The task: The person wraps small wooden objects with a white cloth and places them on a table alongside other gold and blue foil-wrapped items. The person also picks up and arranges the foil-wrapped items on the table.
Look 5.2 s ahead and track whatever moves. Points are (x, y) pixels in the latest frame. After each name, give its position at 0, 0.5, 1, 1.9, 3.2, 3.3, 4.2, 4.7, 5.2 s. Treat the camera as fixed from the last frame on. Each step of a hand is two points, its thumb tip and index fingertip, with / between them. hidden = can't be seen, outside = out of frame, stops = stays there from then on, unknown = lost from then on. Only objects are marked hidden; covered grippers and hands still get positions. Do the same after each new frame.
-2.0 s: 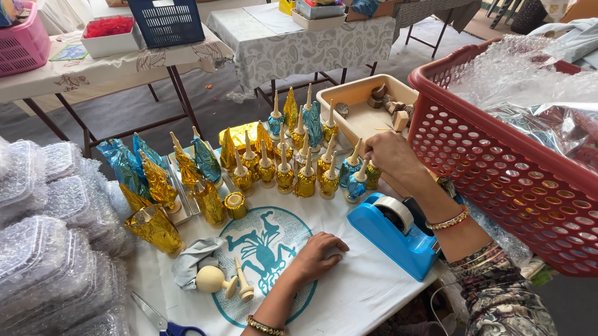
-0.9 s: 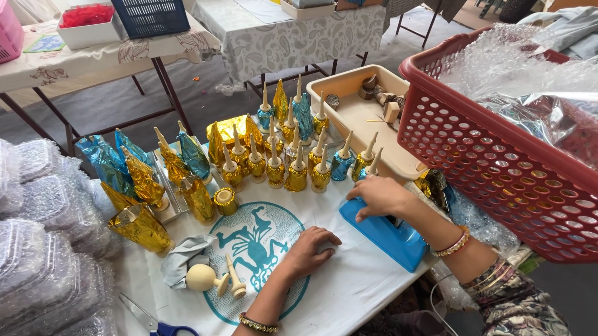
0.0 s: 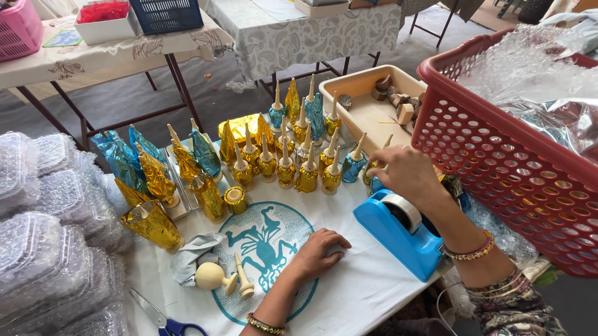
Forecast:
small blue foil-wrapped wooden piece: (377, 184) (377, 184) (377, 184) (364, 151) (329, 181) stops
small gold foil-wrapped wooden piece: (331, 179) (332, 178) (351, 181) stops
gold foil-wrapped piece with wooden spike: (306, 178) (306, 178) (306, 178) (306, 178) (305, 179) (305, 178) (341, 137) (384, 167) (383, 149)
right hand: (368, 180)/(373, 167) (334, 153)/(334, 152) (359, 153)/(361, 154) (393, 113)/(398, 110) (311, 148)/(311, 138) (309, 150)/(313, 142) (383, 105)/(383, 96) (401, 134)/(404, 133) (415, 114)/(418, 110)

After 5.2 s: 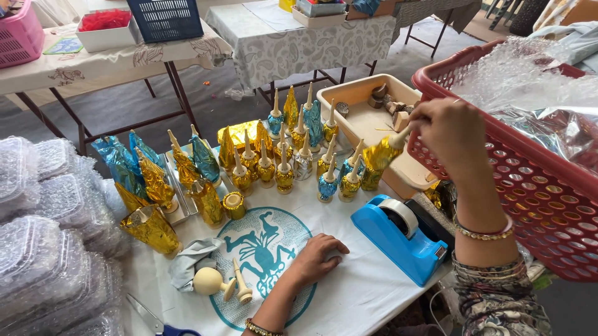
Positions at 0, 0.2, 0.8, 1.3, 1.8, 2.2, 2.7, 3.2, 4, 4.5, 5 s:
gold foil-wrapped piece with wooden spike: (379, 156) (345, 132) (301, 182) stops
tall gold foil-wrapped piece: (207, 203) (207, 203) (207, 203) (207, 203) (208, 206) (215, 199) (356, 134) (385, 168) (382, 176) (379, 180) (374, 180)
left hand: (339, 262)/(345, 254) (339, 261)/(345, 254) (340, 260)/(346, 251) (341, 261)/(348, 253) (352, 260)/(354, 227) (353, 260)/(358, 237) (340, 262)/(346, 255) stops
right hand: (410, 122)/(413, 117) (384, 102)/(388, 97) (304, 151)/(306, 154) (293, 155)/(293, 145) (194, 189)/(189, 180) (202, 174)/(203, 173) (368, 95)/(369, 94) (386, 147)/(391, 144) (387, 151)/(388, 140) (389, 135)/(397, 124) (381, 157)/(379, 145)

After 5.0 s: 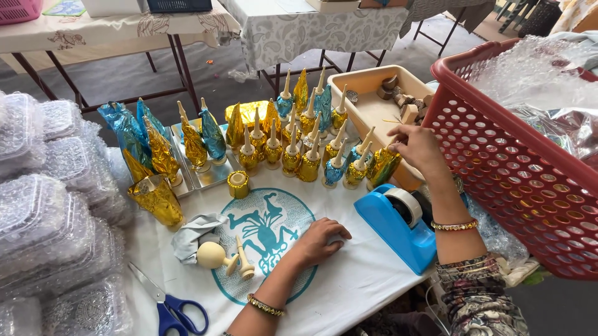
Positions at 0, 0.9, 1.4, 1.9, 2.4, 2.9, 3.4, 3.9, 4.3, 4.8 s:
right hand: (391, 145)/(391, 133) (398, 163)/(406, 148) (394, 210)/(399, 185) (387, 227)/(398, 185) (386, 224)/(398, 181) (394, 225)/(407, 181) (395, 150)/(396, 148) (392, 146)/(394, 146) (392, 146)/(398, 145) (400, 154)/(399, 145)

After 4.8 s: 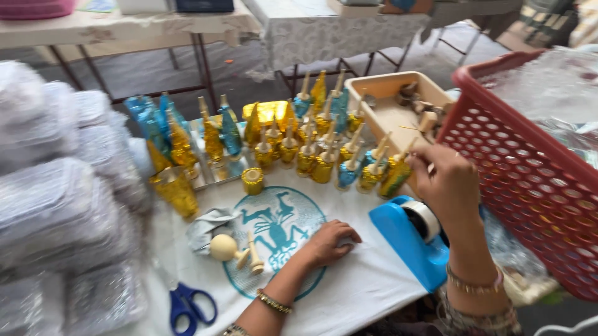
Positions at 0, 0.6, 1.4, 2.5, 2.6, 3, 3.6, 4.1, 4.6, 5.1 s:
wide flared gold foil-wrapped piece: (176, 191) (176, 191) (183, 189) (221, 143) (221, 147) (218, 147) (218, 147) (218, 147) (218, 147) (221, 152)
short gold foil-wrapped cylinder: (252, 180) (252, 180) (252, 180) (252, 180) (252, 180) (252, 180) (241, 154) (242, 156) stops
left hand: (350, 247)/(357, 241) (345, 247)/(352, 237) (344, 261)/(352, 236) (341, 255)/(348, 237) (341, 254)/(349, 235) (338, 257)/(343, 240) (337, 256)/(342, 240) (339, 253)/(342, 235) (336, 256)/(344, 247) (344, 257)/(350, 235)
right hand: (410, 159)/(410, 150) (270, 244)/(272, 238) (171, 167)/(174, 159) (215, 114)/(217, 115) (214, 120)/(217, 119) (232, 133)/(232, 133) (241, 163)/(244, 146) (241, 158)/(243, 137) (260, 149)/(260, 134) (217, 128)/(214, 117)

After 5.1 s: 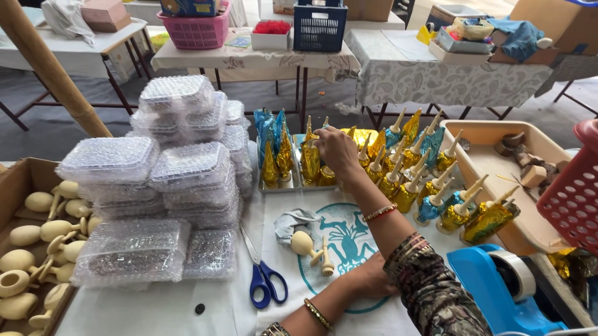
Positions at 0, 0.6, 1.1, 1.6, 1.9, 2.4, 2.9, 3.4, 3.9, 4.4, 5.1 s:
small white cloth: (292, 224) (292, 224) (292, 224) (292, 224) (292, 224) (301, 213) (298, 201) (316, 197) (335, 199) (343, 212) (343, 214)
round wooden goblet piece: (303, 244) (303, 244) (303, 244) (303, 244) (303, 244) (303, 244) (299, 239) (325, 208) (325, 215) hidden hidden
left hand: (406, 290)/(417, 270) (403, 283)/(418, 271) (404, 289)/(411, 279) (397, 290)/(403, 283) (340, 207)/(342, 202) (302, 214)/(298, 210) (291, 192)/(290, 182) (308, 189)/(308, 182) (319, 192)/(338, 192) (339, 199)/(335, 198) (344, 207)/(342, 202)
right hand: (314, 140)/(313, 131) (315, 134)/(313, 135) (353, 173)/(348, 171) (348, 230)/(343, 226) (346, 229)/(339, 228) (313, 259)/(312, 234) (301, 274)/(301, 239) (327, 221)/(332, 200) (330, 228)/(339, 211) (330, 225)/(335, 212) (341, 219)/(342, 209)

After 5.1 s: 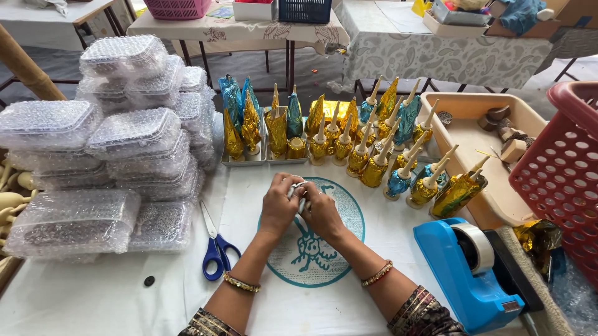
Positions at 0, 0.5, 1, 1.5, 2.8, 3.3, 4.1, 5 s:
small white cloth: (297, 194) (290, 181) (297, 194) (287, 184) (295, 199) stops
small gold foil-wrapped wooden piece: (421, 133) (421, 133) (421, 133) (421, 133) (426, 96) (425, 145) (414, 157) (411, 156)
left hand: (300, 187)/(301, 182) (279, 173)/(292, 171) (303, 190)/(298, 189) (273, 172)/(290, 167) (309, 194)/(303, 185) stops
right hand: (301, 200)/(302, 190) (298, 196)/(307, 183) (296, 210)/(303, 196) (297, 196)/(312, 181) (455, 42)/(455, 37) (444, 107)/(439, 105) (427, 122)/(421, 125) (425, 128)/(419, 126)

